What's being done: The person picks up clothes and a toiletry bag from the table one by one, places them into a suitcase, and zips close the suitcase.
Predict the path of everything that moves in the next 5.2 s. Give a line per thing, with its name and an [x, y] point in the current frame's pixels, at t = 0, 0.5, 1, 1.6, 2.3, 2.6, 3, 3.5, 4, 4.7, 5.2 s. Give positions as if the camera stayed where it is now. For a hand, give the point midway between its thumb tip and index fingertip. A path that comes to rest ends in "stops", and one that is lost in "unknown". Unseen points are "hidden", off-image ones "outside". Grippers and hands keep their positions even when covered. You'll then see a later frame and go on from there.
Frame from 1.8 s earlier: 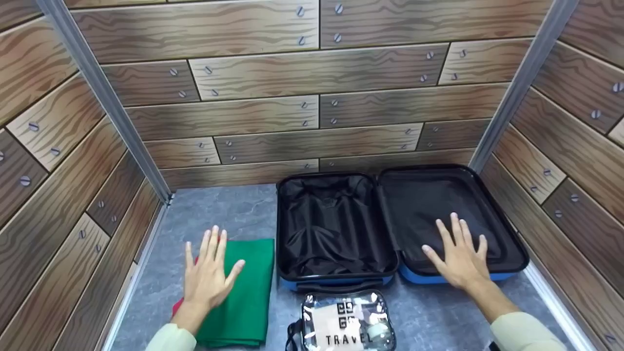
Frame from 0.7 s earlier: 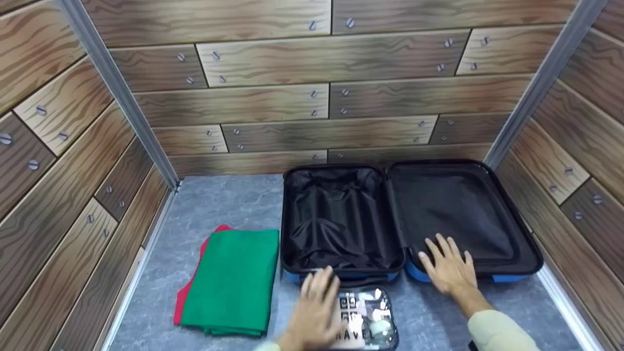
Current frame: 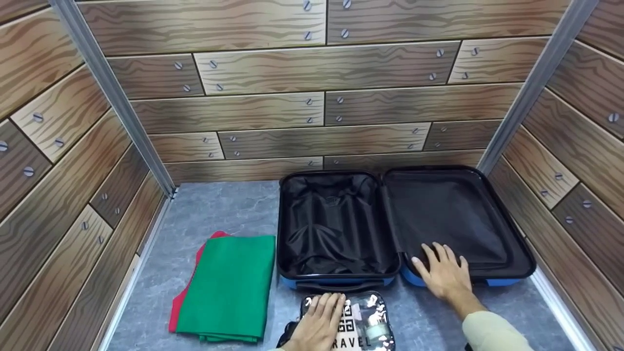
clear TRAVEL toiletry bag: [348, 324] [352, 334] [352, 334] [351, 308] [327, 239] [327, 242] [324, 248] [322, 241] [323, 242] [324, 232] [324, 233]
left hand: [350, 310] [359, 335] [363, 333] [361, 311] [338, 246] [338, 247] [341, 252] [334, 256] [328, 253] [336, 245] [332, 258]

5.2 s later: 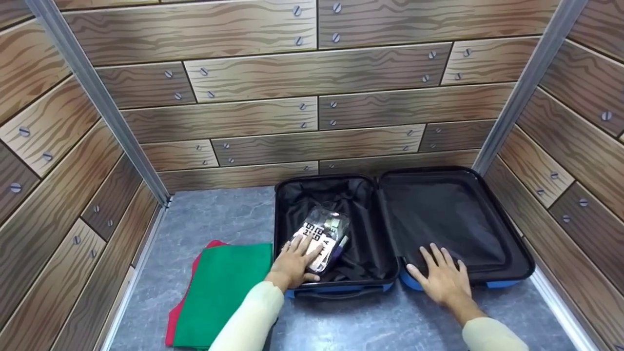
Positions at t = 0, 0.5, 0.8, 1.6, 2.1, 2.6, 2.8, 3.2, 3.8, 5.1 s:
clear TRAVEL toiletry bag: [321, 239] [310, 229] [303, 225] [307, 222] [307, 217] [302, 217] stops
left hand: [330, 264] [329, 248] [324, 250] [330, 251] [323, 244] [258, 249] [246, 254] unknown

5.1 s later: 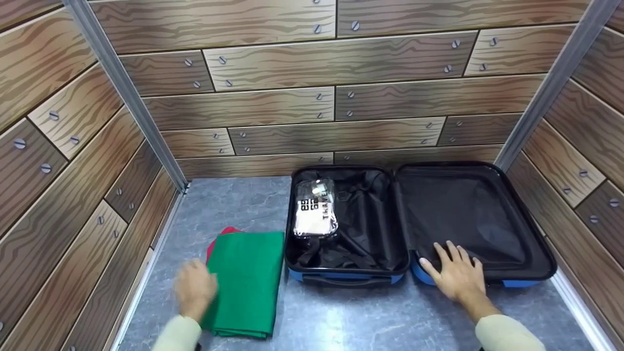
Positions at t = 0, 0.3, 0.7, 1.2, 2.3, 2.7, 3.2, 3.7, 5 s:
folded green garment: [242, 282] [242, 282] [240, 281] [235, 276] [231, 269] [224, 259] [235, 241] [281, 232] [347, 274]
left hand: [224, 273] [278, 289] [279, 293] [265, 279] [264, 268] [247, 253] [242, 226] [294, 212] [326, 250]

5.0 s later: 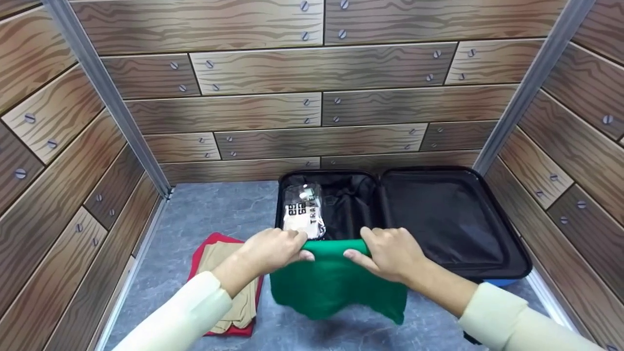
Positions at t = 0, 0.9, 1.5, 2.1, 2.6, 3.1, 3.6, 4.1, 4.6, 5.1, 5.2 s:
folded green garment: [336, 277] [335, 252] [336, 210] [336, 264] [335, 250] [334, 245] [334, 241] stops
left hand: [315, 254] [314, 217] [314, 199] [310, 231] [313, 214] [311, 208] stops
right hand: [366, 251] [359, 221] [369, 202] [360, 232] [361, 217] [358, 211] [359, 208] [361, 207] [361, 210] stops

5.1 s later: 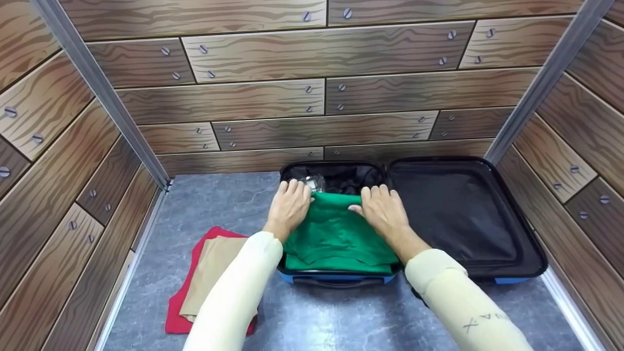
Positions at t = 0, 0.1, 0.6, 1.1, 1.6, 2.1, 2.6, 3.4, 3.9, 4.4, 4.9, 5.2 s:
folded beige garment: [216, 274] [216, 274] [216, 274] [216, 274] [216, 274] [216, 274] [228, 280] [230, 282] [230, 280] [230, 280] [225, 254] [228, 247]
left hand: [318, 199] [315, 200] [313, 190] [273, 191] [211, 234] [204, 267] [212, 283] [214, 283] [215, 283] [216, 274] [220, 236] [230, 227]
right hand: [367, 208] [364, 209] [366, 198] [372, 202] [408, 222] [424, 248] [425, 253] [424, 254] [423, 253] [425, 254] [426, 248] [417, 232]

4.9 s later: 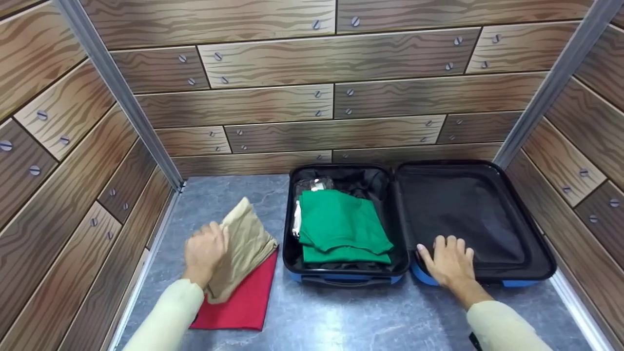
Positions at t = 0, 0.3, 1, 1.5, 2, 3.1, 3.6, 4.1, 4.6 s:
folded beige garment: [237, 250] [241, 243] [259, 232] [300, 232] [320, 238] [346, 239] [342, 228] stops
left hand: [231, 235] [241, 225] [268, 209] [304, 205] [318, 211] [347, 214] [313, 191] [248, 209] [211, 243]
right hand: [433, 251] [424, 234] [375, 200] [347, 188] [353, 206] [377, 218] [389, 193] [412, 209] [438, 228]

